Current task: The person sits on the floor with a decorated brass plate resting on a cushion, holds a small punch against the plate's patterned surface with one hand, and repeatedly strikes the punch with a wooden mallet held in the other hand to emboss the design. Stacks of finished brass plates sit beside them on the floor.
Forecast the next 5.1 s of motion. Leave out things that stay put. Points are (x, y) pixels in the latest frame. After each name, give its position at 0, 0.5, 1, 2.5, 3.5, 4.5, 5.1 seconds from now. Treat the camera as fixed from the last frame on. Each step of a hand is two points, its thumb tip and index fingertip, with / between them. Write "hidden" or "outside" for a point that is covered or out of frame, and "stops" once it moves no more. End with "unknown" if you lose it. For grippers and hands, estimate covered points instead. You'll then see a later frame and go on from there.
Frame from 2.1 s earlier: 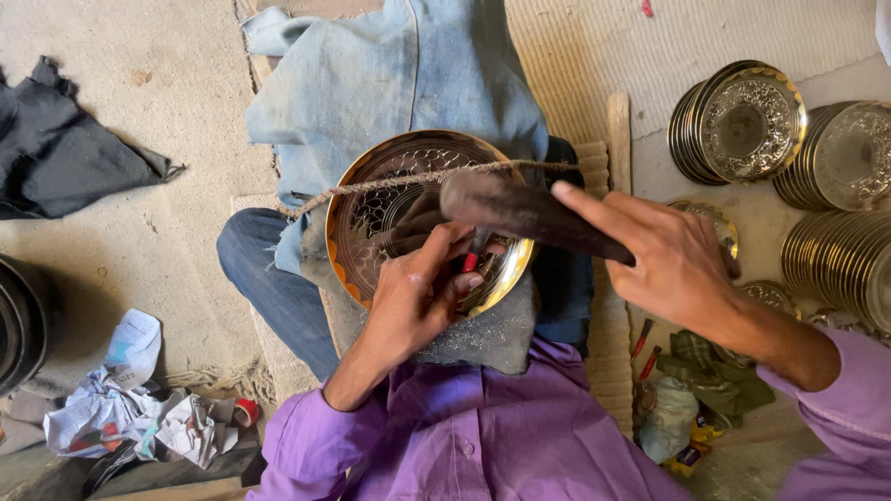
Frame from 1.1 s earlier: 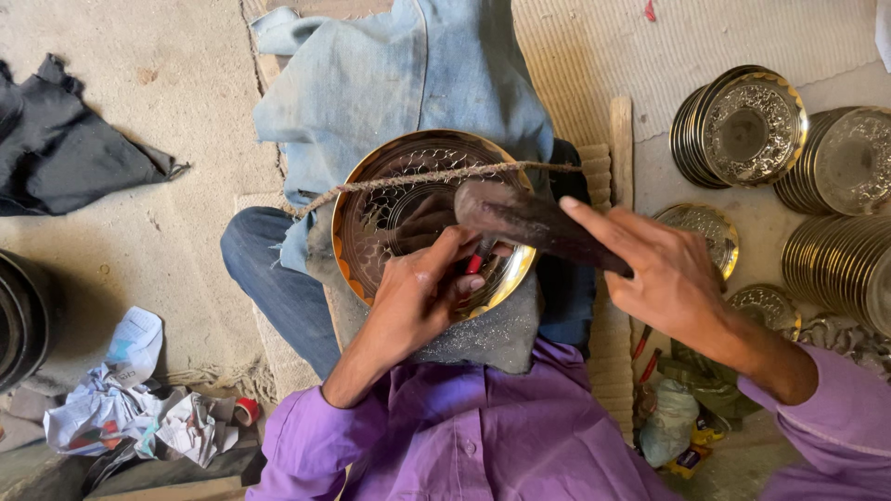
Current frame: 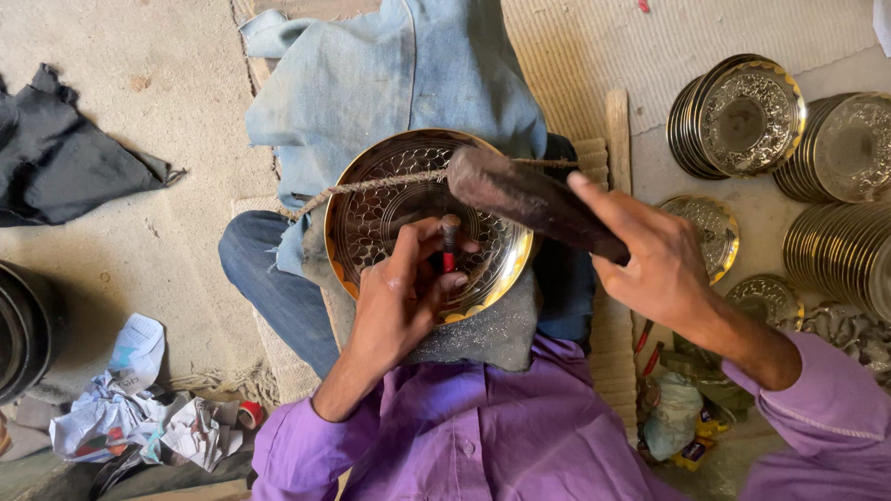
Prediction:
dark wooden mallet: (537, 203) (522, 170) (504, 205) (526, 206) (527, 219) (571, 171) (504, 196)
right hand: (593, 247)/(584, 170) (569, 247)/(543, 146) (578, 246)/(540, 153) (584, 258)/(569, 156) (586, 264)/(560, 181) (573, 241)/(636, 157) (563, 244)/(567, 131)

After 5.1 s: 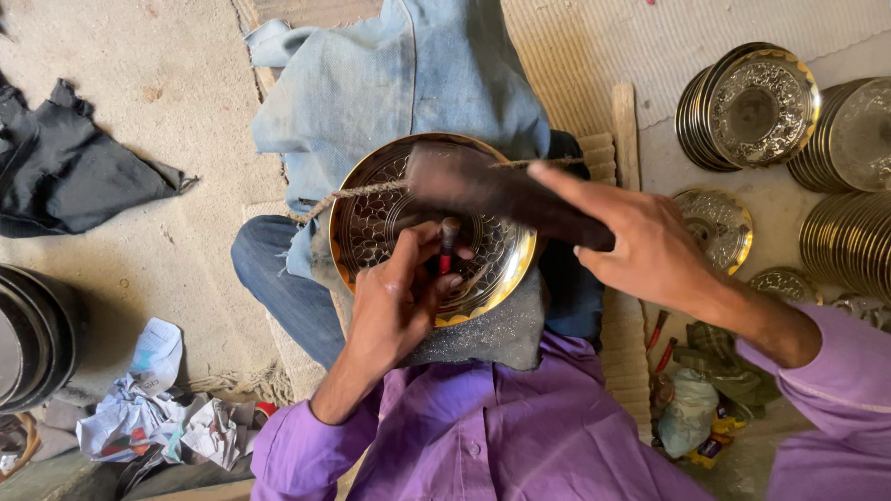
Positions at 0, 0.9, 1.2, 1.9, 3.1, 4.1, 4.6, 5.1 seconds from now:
dark wooden mallet: (510, 195) (520, 194) (548, 160) (514, 218) (526, 202) (563, 168) (527, 224) (537, 210)
left hand: (452, 279)/(442, 225) (452, 277)/(443, 228) (451, 278)/(448, 226) (451, 277)/(450, 226) (451, 274)/(454, 228) stops
right hand: (571, 241)/(572, 129) (578, 259)/(557, 160) (578, 258)/(564, 153) (578, 263)/(558, 172) (574, 259)/(580, 155) (580, 267)/(574, 164) (589, 268)/(563, 183) (581, 269)/(566, 185)

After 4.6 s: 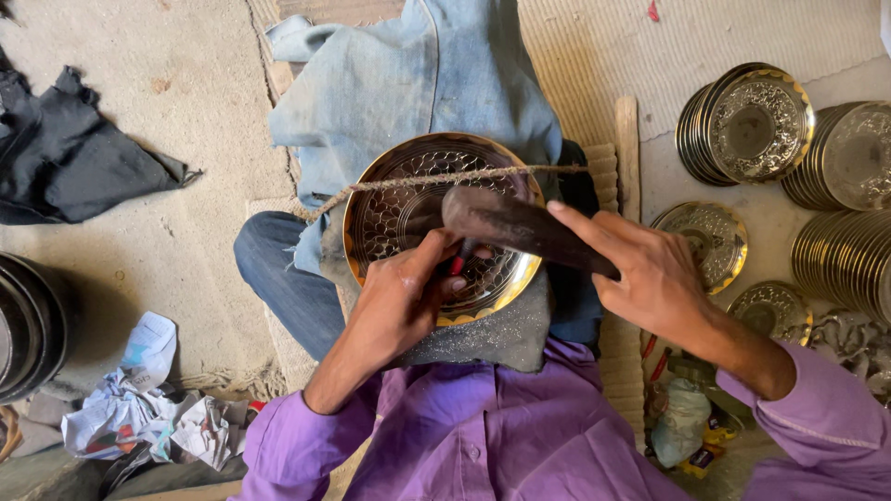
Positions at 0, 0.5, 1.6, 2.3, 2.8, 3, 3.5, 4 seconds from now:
dark wooden mallet: (530, 230) (542, 216) (730, 162) (508, 223) (509, 215) (504, 223) (511, 220) (535, 201)
left hand: (456, 279)/(467, 228) (454, 279)/(464, 227) (433, 283)/(464, 231) (441, 279)/(461, 231) (448, 276)/(463, 230) stops
right hand: (590, 275)/(569, 190) (583, 275)/(572, 191) (602, 251)/(688, 185) (573, 267)/(566, 176) (572, 261)/(569, 172) (572, 265)/(561, 178) (569, 259)/(562, 173) (571, 265)/(574, 172)

